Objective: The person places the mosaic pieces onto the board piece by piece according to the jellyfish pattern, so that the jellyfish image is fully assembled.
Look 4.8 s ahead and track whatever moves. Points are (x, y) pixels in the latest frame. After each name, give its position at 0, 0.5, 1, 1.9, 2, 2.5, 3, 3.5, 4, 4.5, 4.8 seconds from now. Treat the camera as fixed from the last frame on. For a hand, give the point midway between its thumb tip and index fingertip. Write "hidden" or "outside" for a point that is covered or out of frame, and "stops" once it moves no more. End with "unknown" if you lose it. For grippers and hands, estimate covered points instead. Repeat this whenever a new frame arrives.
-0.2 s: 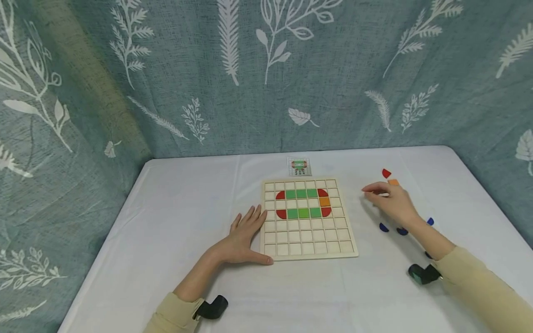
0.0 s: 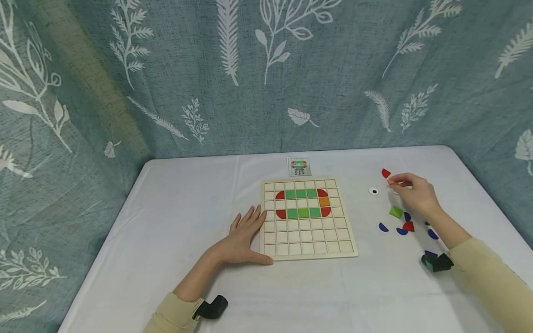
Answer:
orange square tile: (391, 182) (393, 183) (391, 184) (309, 192) (300, 195) (280, 205) stops
right hand: (376, 183) (381, 182) (379, 185) (297, 192) (288, 195) (270, 206) (284, 200) (363, 193) (374, 193) (377, 186) (371, 192)

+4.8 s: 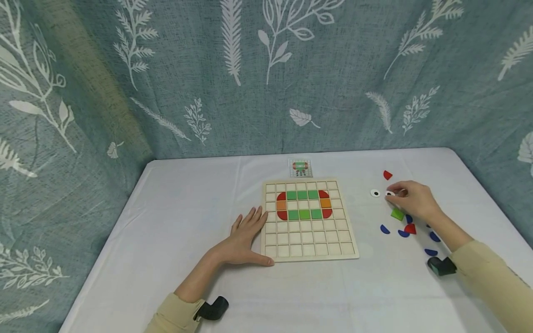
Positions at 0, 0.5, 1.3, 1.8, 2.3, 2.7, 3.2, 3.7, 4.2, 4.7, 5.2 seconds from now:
white round eye tile: (390, 193) (387, 194) (319, 203) (314, 204) stops
white round eye tile: (376, 193) (376, 193) (376, 193) (376, 193) (376, 193) (375, 194) (370, 194) (331, 195) (301, 201) (292, 205) (292, 205)
right hand: (373, 193) (371, 193) (305, 203) (304, 202) (352, 191) (361, 193) (354, 193) (317, 194) (286, 202) (278, 205) (278, 205)

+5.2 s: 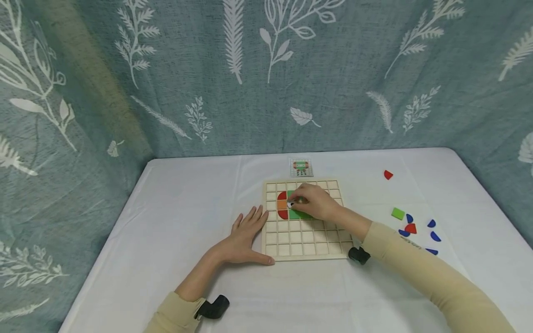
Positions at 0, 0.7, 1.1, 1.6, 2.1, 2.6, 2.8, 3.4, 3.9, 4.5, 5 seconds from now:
light green square tile: (398, 214) (398, 214) (398, 209) (386, 211) (353, 210) (308, 223) stops
red quarter-circle tile: (411, 228) (411, 228) (411, 228) (411, 228) (411, 228) (411, 228) (411, 228) (411, 228) (411, 226) (403, 223) (368, 218)
right hand: (279, 204) (315, 200) (372, 207) (373, 210) (342, 211) (299, 224) (296, 225) (317, 217) (392, 223) (388, 224) (354, 220)

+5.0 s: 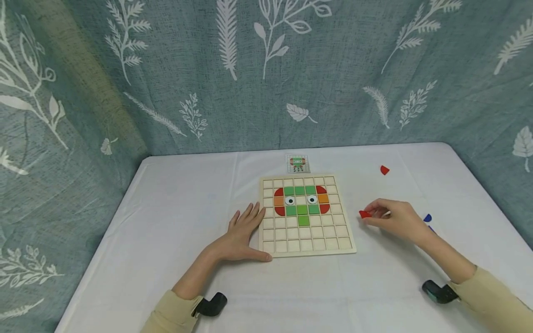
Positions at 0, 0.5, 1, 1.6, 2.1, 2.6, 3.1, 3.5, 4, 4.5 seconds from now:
red quarter-circle tile: (365, 215) (320, 218) (315, 220) stops
red quarter-circle tile: (385, 170) (385, 170) (385, 170) (385, 170) (384, 170) (380, 173) (361, 174) (316, 198) (292, 222) (292, 222)
right hand: (351, 216) (307, 221) (303, 221) (335, 186) (372, 167) (368, 173) (349, 175) (308, 197) (282, 222) (282, 223)

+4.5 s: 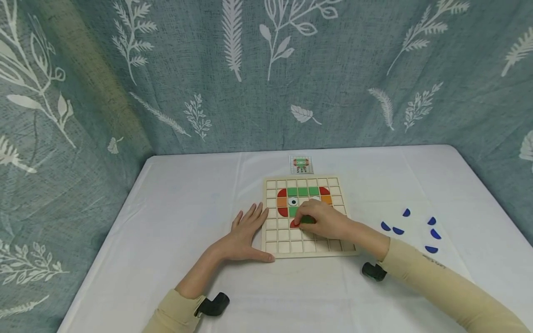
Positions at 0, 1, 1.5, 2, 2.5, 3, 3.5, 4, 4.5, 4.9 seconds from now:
blue semicircle tile: (385, 227) (385, 225) (375, 222) (370, 220) (332, 231) (320, 232) stops
blue semicircle tile: (398, 230) (398, 230) (398, 230) (398, 230) (398, 230) (398, 230) (399, 230) (400, 230) (384, 229) (382, 229)
right hand: (285, 224) (370, 224) (357, 221) (353, 221) (319, 231) (306, 232) (333, 227) (383, 231) (367, 229) (362, 228)

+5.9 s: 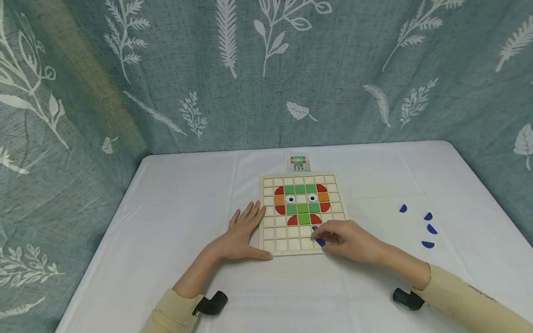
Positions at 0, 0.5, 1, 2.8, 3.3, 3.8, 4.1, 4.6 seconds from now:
blue semicircle tile: (403, 208) (403, 208) (404, 206) (306, 230) stops
blue semicircle tile: (431, 229) (431, 229) (431, 229) (431, 229) (431, 229) (431, 228) (431, 227) (404, 225)
right hand: (305, 241) (315, 232) (384, 205) (290, 230) (295, 226) (380, 218) (415, 227) (389, 221)

